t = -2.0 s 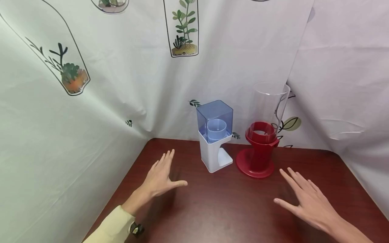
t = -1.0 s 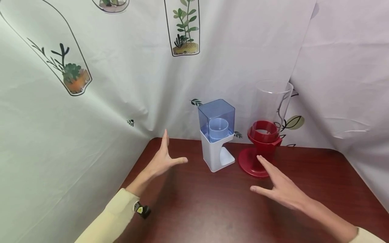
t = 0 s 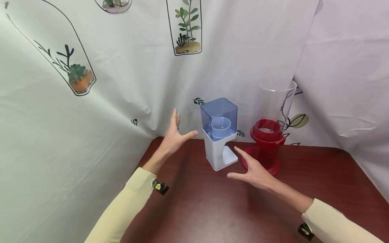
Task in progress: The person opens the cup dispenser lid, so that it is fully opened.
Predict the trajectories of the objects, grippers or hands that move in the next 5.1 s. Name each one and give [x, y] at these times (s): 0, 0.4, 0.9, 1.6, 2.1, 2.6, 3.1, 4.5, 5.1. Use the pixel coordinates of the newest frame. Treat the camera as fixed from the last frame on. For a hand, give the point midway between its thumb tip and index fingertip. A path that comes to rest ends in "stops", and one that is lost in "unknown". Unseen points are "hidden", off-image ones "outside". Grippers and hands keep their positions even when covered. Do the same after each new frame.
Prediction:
translucent blue dispenser lid: [219, 118] [219, 118] [219, 118] [219, 118] [219, 118] [219, 118] [220, 121] [223, 132] [223, 135]
white cup dispenser base: [219, 151] [219, 151] [219, 151] [219, 151] [219, 151] [219, 151] [220, 155] [223, 168] [223, 170]
left hand: [182, 118] [189, 113] [200, 110] [207, 111] [207, 111] [207, 112] [208, 114] [208, 124] [209, 126]
right hand: [230, 162] [229, 150] [229, 140] [224, 135] [225, 135] [225, 135] [227, 139] [237, 152] [238, 152]

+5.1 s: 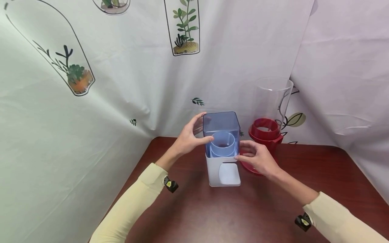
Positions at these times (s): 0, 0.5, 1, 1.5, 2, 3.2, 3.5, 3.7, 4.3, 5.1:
left hand: [208, 125] [208, 126] [208, 126] [208, 126] [209, 121] [219, 123] stops
right hand: [236, 151] [233, 147] [229, 148] stops

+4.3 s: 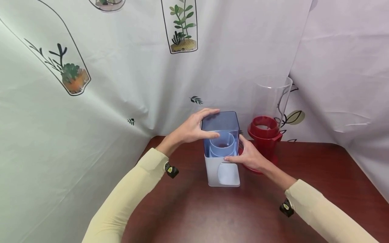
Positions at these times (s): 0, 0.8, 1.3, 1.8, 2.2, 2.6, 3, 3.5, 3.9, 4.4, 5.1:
left hand: [218, 123] [216, 121] [216, 122] [216, 121] [216, 123] [215, 122] [214, 121] [213, 122] [213, 121] [212, 121] [212, 117]

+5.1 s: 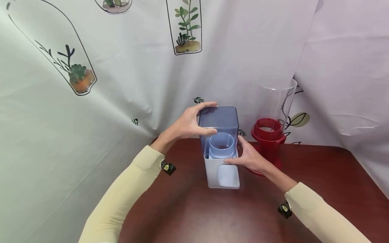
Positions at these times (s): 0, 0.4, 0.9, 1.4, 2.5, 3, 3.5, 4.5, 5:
translucent blue dispenser lid: [219, 130] [214, 120] [204, 114] [190, 116] [179, 134] [175, 143] [174, 147] stops
left hand: [215, 118] [209, 107] [199, 100] [184, 103] [171, 127] [166, 135] [166, 141] [168, 132] [192, 136]

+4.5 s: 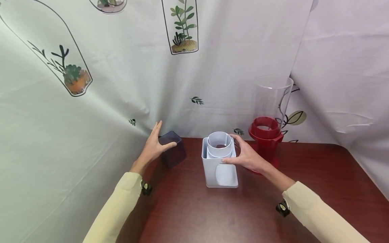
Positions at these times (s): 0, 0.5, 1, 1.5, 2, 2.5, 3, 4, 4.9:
white cup dispenser base: [219, 165] [220, 165] [220, 165] [220, 165] [220, 165] [220, 166] [218, 161] [204, 144] [205, 143]
left hand: [165, 132] [189, 136] [204, 142] [209, 149] [209, 150] [209, 151] [207, 145] [194, 128] [193, 128]
right hand: [224, 149] [225, 147] [232, 149] [242, 151] [263, 138] [284, 123] [278, 130] [270, 133] [268, 132]

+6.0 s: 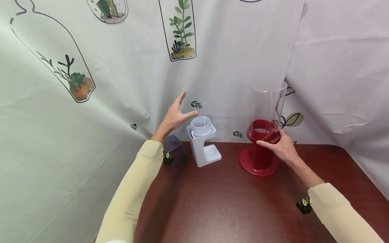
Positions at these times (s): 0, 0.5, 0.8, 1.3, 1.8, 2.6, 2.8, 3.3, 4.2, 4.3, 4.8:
red cup dispenser with clear tube: [263, 131] [259, 134] [254, 138] [243, 146] [236, 153] [232, 160] stops
left hand: [188, 101] [205, 94] [217, 93] [229, 97] [234, 107] [231, 115] [231, 115] [229, 114] [221, 139] [223, 146] [224, 163]
right hand: [266, 134] [261, 140] [255, 144] [246, 154] [238, 160] [233, 167] [233, 167] [233, 167] [239, 140] [238, 139] [235, 136]

